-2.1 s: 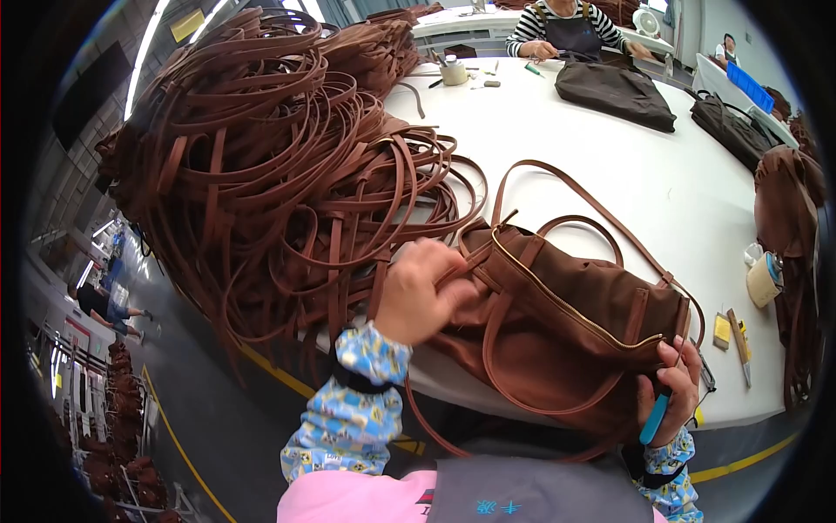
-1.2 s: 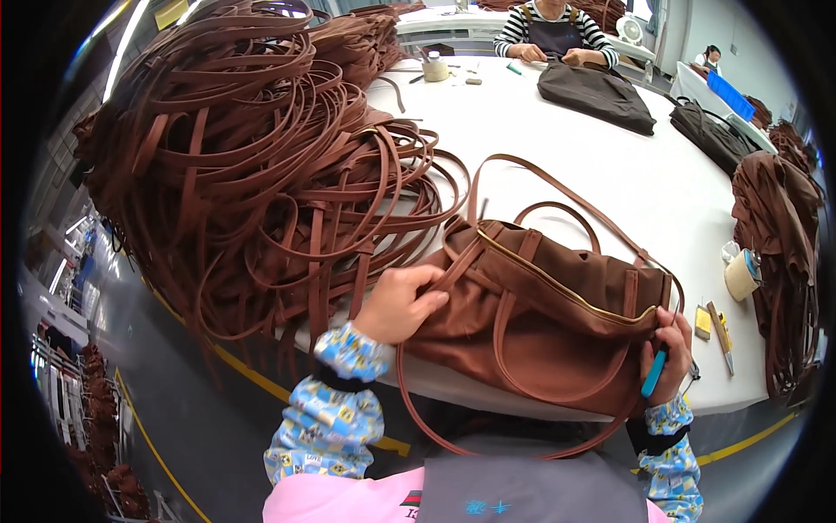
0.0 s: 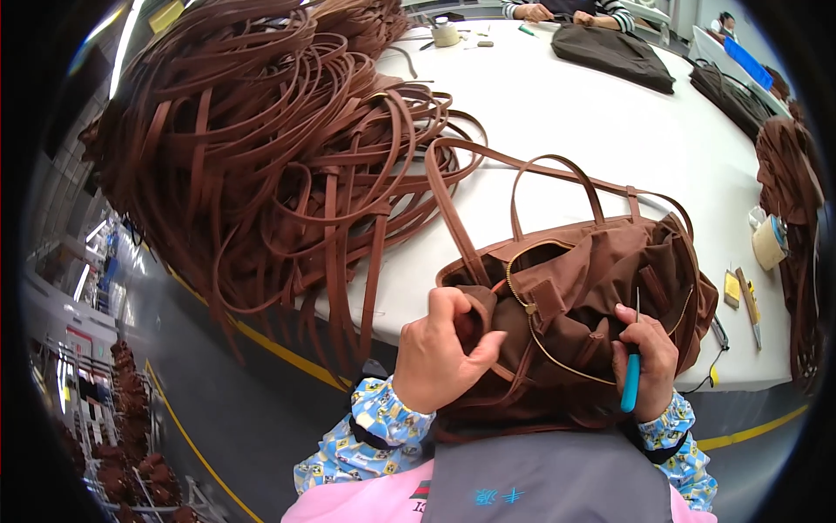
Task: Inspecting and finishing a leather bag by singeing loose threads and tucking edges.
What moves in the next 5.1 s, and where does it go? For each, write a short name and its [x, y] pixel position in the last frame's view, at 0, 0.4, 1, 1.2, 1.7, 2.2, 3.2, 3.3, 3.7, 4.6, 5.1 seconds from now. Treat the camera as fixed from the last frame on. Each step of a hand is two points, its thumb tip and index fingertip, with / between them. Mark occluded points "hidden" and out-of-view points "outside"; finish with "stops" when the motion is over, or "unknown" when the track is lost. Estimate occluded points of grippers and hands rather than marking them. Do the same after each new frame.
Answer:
brown bag with gold zipper: [575, 320] [577, 317] [574, 309] [571, 311] [568, 319] [573, 323] [570, 318] [568, 317] [575, 318] [605, 321] [615, 322]
blue-handled awl: [634, 366] [635, 367] [635, 363] [635, 363] [638, 351] [636, 348] [632, 354] [631, 352] [633, 360] [632, 369] [662, 370]
left hand: [501, 329]/[463, 306] [468, 352]/[453, 284] [477, 360]/[464, 302] [476, 358]/[460, 302] [445, 383]/[439, 376] [504, 407]/[516, 402] [427, 327]/[422, 296] [437, 318]/[428, 281] [482, 329]/[464, 314] [496, 394]/[481, 385] [526, 414]/[509, 396]
right hand: [623, 342]/[629, 335] [623, 344]/[628, 336] [621, 345]/[628, 335] [621, 344]/[627, 334] [620, 335]/[627, 322] [619, 335]/[624, 322] [617, 341]/[624, 330] [617, 341]/[624, 330] [617, 345]/[623, 334] [624, 352]/[626, 340] [643, 351]/[651, 342]

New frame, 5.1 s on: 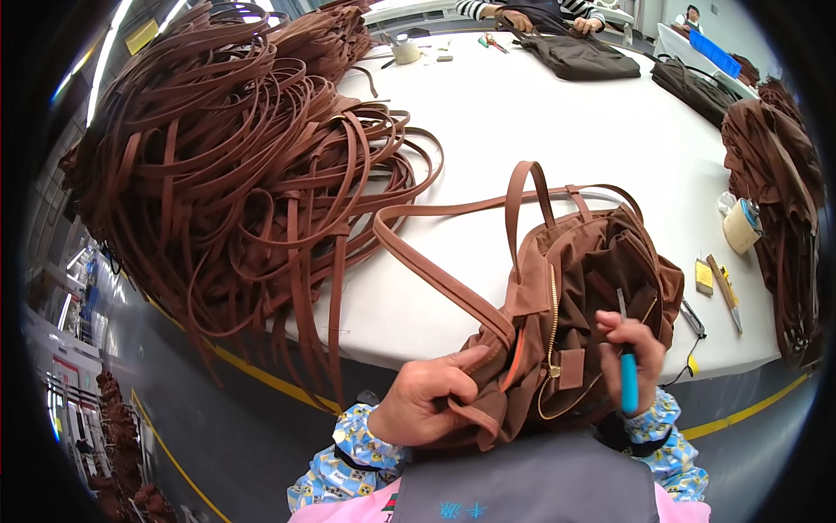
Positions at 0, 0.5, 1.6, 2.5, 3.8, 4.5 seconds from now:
brown bag with gold zipper: [568, 320] [591, 309] [602, 289] [596, 309] [608, 317] [607, 315]
blue-handled awl: [628, 363] [607, 351] [613, 329] [624, 376] [662, 381] [620, 433]
left hand: [486, 418]/[465, 402] [489, 452]/[479, 435] [573, 378]/[569, 347] [559, 392]/[559, 384] [575, 368]/[611, 362] [573, 354]/[599, 358]
right hand: [607, 346]/[613, 337] [575, 329]/[581, 321] [572, 337]/[585, 327] [585, 398]/[600, 368] [639, 399]/[641, 363] [598, 436]/[600, 415]

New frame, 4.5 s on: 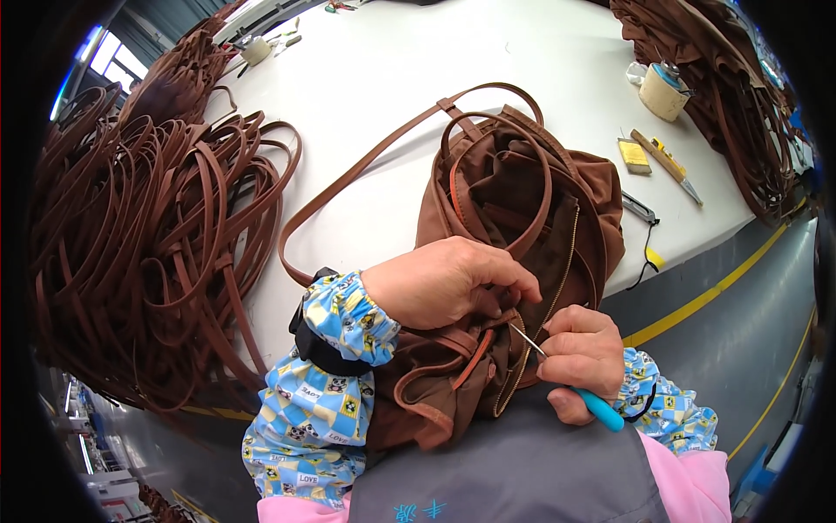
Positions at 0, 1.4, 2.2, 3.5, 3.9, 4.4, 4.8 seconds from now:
blue-handled awl: [576, 386] [564, 381] [553, 387] [583, 368] [567, 377] [563, 378] [552, 388]
left hand: [489, 305]/[523, 301] [501, 310]/[523, 288] [498, 312]/[519, 287] [507, 308]/[528, 282] unknown
right hand: [548, 397]/[544, 371] [535, 385]/[537, 364] [524, 377]/[531, 364] [549, 370]/[553, 363] [533, 373]/[536, 364] [528, 373]/[534, 363] [522, 373]/[532, 365]

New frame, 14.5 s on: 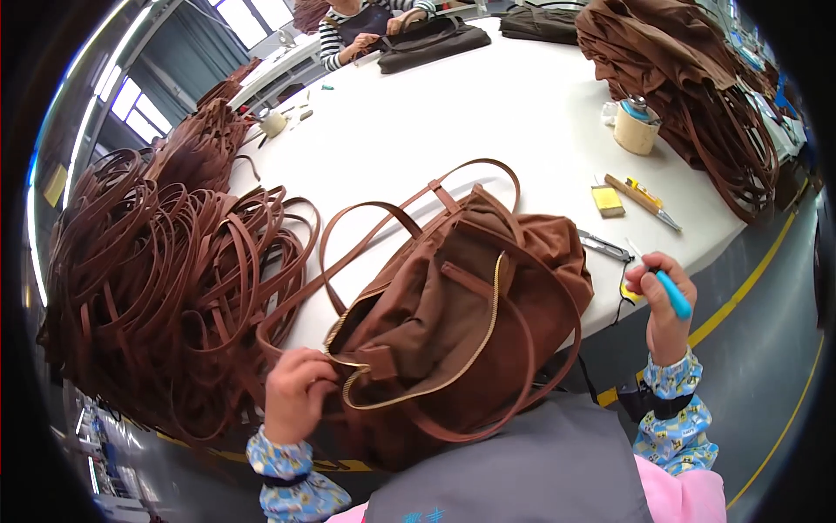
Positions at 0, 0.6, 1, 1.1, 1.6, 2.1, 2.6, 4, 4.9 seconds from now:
brown bag with gold zipper: [451, 320] [418, 317] [414, 322] [413, 326] [426, 327] [412, 336] [410, 343] [441, 315] [451, 308]
blue-handled awl: [664, 281] [528, 262] [542, 296] [547, 303] [544, 305] [552, 306] [561, 306] [492, 350] [506, 353]
left hand: [334, 385]/[335, 379] [424, 392]/[425, 374] [398, 394]/[394, 388] [390, 388]/[380, 382] [379, 357]/[372, 360] [387, 382]/[377, 379] [290, 393]/[282, 389] [423, 339]/[439, 345] [446, 378]/[430, 363]
right hand: [648, 271]/[646, 255] [510, 269]/[508, 250] [517, 299]/[520, 280] [519, 305]/[525, 288] [516, 308]/[524, 291] [526, 303]/[533, 295] [533, 298]/[542, 293] [461, 364]/[464, 345] [477, 370]/[480, 348]

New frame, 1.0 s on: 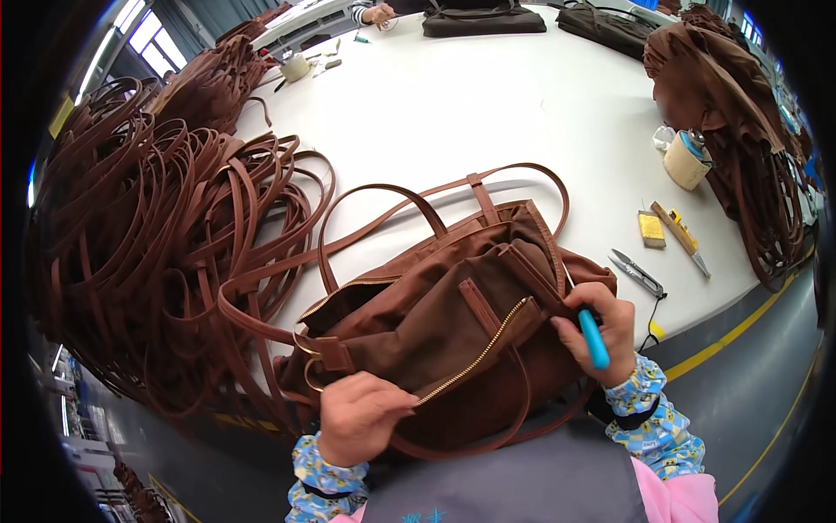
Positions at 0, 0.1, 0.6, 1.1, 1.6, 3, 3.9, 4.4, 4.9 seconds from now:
brown bag with gold zipper: [444, 327] [443, 332] [456, 333] [439, 342] [427, 342] [482, 328] [490, 319] [492, 342] [402, 245]
blue-handled awl: [587, 322] [590, 331] [585, 331] [591, 333] [600, 335] [531, 376] [540, 377] [664, 383] [738, 419]
left hand: [413, 404]/[411, 400] [405, 398]/[395, 391] [393, 358]/[385, 359] [403, 391]/[392, 387] [283, 386]/[275, 381] [460, 355]/[472, 360] [472, 397]/[458, 379] [425, 307]/[429, 327] [276, 223]/[314, 205]
right hand: [557, 318]/[568, 300] [560, 326]/[573, 310] [555, 328]/[569, 313] [564, 323]/[575, 317] [572, 320]/[584, 317] [491, 384]/[501, 365] [503, 389]/[513, 367] [637, 391]/[655, 342] [727, 483]/[732, 401]

